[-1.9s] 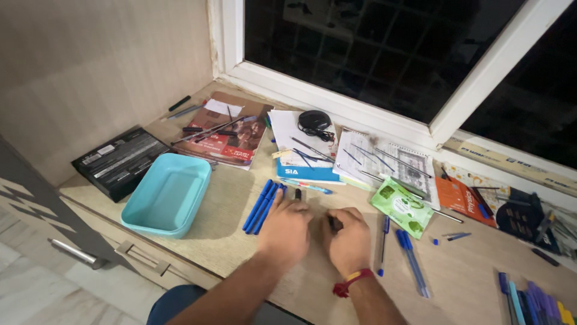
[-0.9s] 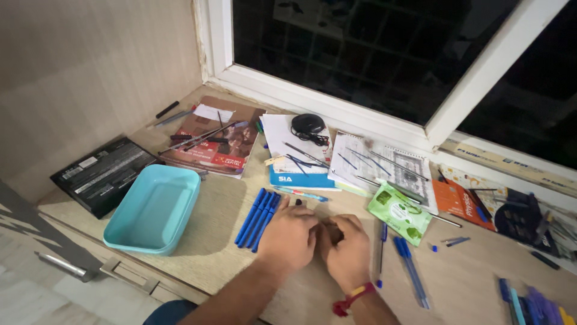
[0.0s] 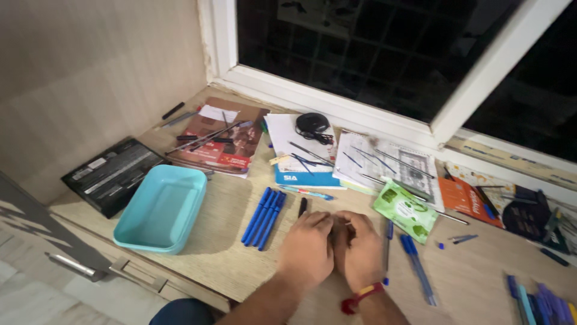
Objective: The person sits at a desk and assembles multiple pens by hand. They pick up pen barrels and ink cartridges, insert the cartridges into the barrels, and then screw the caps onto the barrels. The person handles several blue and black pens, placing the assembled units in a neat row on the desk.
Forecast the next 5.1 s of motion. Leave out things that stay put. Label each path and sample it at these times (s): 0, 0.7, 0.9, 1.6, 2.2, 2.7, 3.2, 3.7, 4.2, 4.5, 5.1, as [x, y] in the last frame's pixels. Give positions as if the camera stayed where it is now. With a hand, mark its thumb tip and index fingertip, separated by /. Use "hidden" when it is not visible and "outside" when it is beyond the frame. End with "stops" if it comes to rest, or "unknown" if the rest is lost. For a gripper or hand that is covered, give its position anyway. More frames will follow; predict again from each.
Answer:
left hand: [325, 239]/[330, 219] [332, 244]/[336, 223] [319, 228]/[324, 209] [323, 223]/[327, 209] [412, 257]/[416, 243] [415, 258]/[414, 240] [414, 255]/[408, 223] [412, 254]/[406, 223] [410, 250]/[404, 220] stops
right hand: [341, 225]/[339, 215] [345, 228]/[342, 217] [334, 231]/[336, 219] [335, 227]/[341, 214] [451, 275]/[450, 265] [461, 287]/[461, 278] [447, 268]/[447, 261] [446, 260]/[446, 255] [465, 182]/[466, 184] [454, 180]/[461, 184] [456, 175]/[459, 179]

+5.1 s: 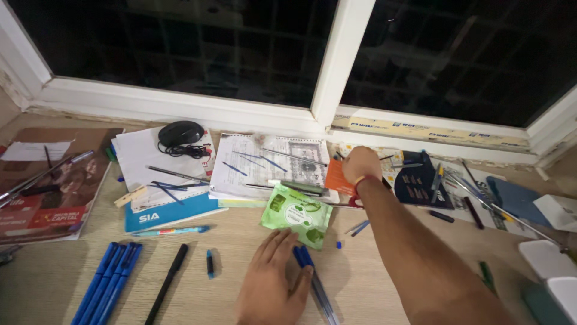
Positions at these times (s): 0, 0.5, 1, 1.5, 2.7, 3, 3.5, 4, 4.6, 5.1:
thin pen refill: [341, 156] [344, 156] [312, 200] [252, 283] [244, 285] stops
left hand: [306, 271]/[291, 234] [305, 271]/[291, 234] [305, 270]/[291, 235] [205, 287]/[206, 267] [220, 288]/[225, 257] [232, 277]/[233, 255] [345, 299]/[347, 276] [369, 302]/[374, 276] [233, 295]/[240, 271] [250, 293]/[241, 260]
right hand: [347, 158]/[353, 160] [350, 161]/[355, 160] [333, 179]/[326, 166] [269, 274]/[252, 276] [258, 267]/[250, 257] [298, 272]/[292, 265] [371, 299]/[369, 278] [384, 294]/[380, 272] [368, 286]/[370, 267] [304, 247]/[315, 221]

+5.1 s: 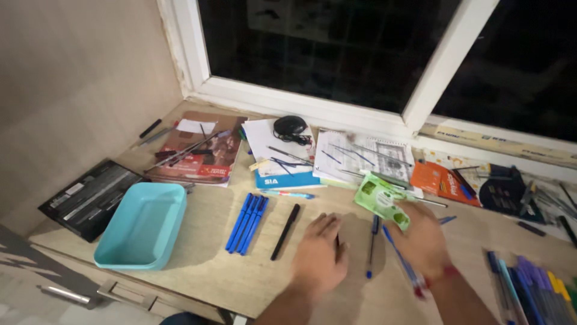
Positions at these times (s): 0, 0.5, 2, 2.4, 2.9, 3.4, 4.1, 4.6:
black pen barrel: [151, 128] [151, 128] [151, 128] [151, 128] [151, 128] [155, 124] [162, 117] [278, 182]
black pen cap: [202, 152] [202, 152] [202, 152] [202, 152] hidden hidden [207, 137] [315, 187]
green wipes packet: [382, 200] [384, 171] [383, 190] stops
left hand: [341, 246]/[335, 221] [342, 244]/[333, 218] [224, 197]/[210, 173] [171, 147]/[169, 146] [144, 127]/[146, 126] [152, 127]/[151, 129] [166, 130]/[160, 122] [274, 191]/[273, 191]
right hand: [387, 222]/[397, 203] [388, 178]/[387, 174] [300, 214]/[300, 197] [254, 176]/[249, 165] [190, 143]/[179, 136] [187, 137]/[187, 133] [213, 141]/[208, 137] [330, 187]/[318, 185]

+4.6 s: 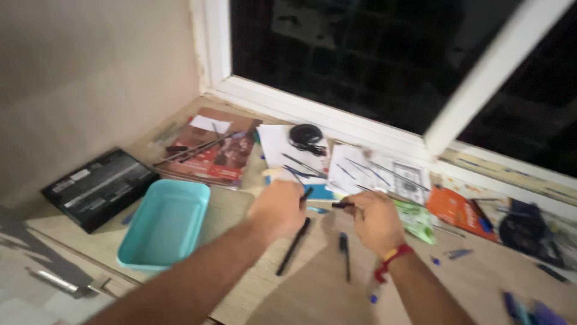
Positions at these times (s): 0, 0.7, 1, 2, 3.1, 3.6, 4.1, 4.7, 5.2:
black pen barrel: [306, 195] [334, 249] [332, 246] [335, 233] [349, 245] [357, 253] [362, 256] [339, 234] [336, 232]
thin pen refill: [348, 260] [348, 260] [348, 260] [348, 260] [408, 255] [399, 258] [396, 265] [353, 221] [351, 217]
black pen cap: [342, 205] [381, 254] [379, 266] stops
left hand: [300, 204]/[299, 204] [340, 255]/[329, 236] [336, 256]/[330, 243] [331, 244]/[325, 235] [335, 250]/[343, 242] [340, 256]/[349, 247] [349, 258]/[355, 251] [335, 245]/[338, 242] [331, 243]/[333, 240]
right hand: [358, 208]/[346, 203] [391, 258]/[386, 240] [393, 263]/[387, 252] [352, 264]/[369, 248] [392, 251]/[389, 246] [381, 254]/[378, 252] [378, 257]/[384, 259] [372, 259]/[382, 240] [372, 262]/[372, 243]

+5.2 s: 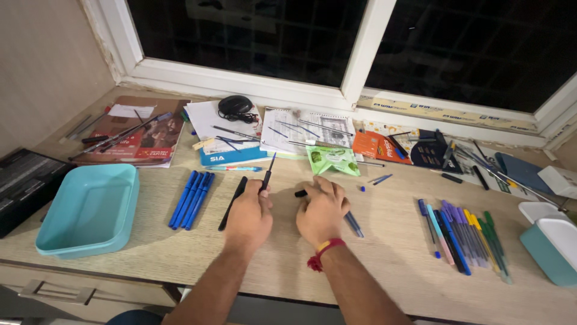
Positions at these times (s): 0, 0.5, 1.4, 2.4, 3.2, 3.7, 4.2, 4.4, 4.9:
black pen barrel: [265, 181] [268, 182] [209, 179] [287, 202] stops
thin pen refill: [272, 162] [277, 163] [219, 156] [306, 194] [308, 196] [310, 196] hidden hidden hidden
black and blue pen grip section: [282, 192] [282, 192] [282, 192] [323, 186] [326, 191] [325, 193] [315, 198] stops
left hand: [263, 192]/[265, 190] [266, 194]/[267, 190] [208, 188]/[207, 180] [276, 213]/[280, 204] [277, 210]/[281, 201] stops
right hand: [306, 203]/[304, 187] [340, 188]/[341, 178] [268, 189]/[256, 181] [326, 193]/[327, 187] [331, 193]/[327, 188] [328, 194]/[323, 190] [315, 201]/[316, 193] stops

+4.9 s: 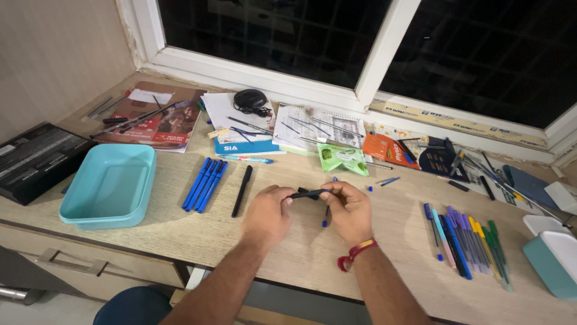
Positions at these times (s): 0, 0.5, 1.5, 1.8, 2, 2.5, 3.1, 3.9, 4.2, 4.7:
black and blue pen grip section: [323, 191] [320, 196] [320, 196] [329, 193] [332, 193] [329, 192] [328, 196] [310, 178] [310, 178] [323, 187]
black pen cap: [307, 192] [307, 192] [307, 192] [307, 192] [307, 192] [307, 192] [307, 192] [307, 195] [332, 178] [337, 185]
right hand: [324, 195]/[323, 188] [323, 189]/[323, 198] [321, 196]/[322, 195] [320, 198]/[321, 190] [321, 198]/[325, 184] [320, 199]/[322, 188] [319, 198]/[321, 198] [311, 202]/[312, 194] [338, 185]/[335, 181] [335, 186]/[330, 182]

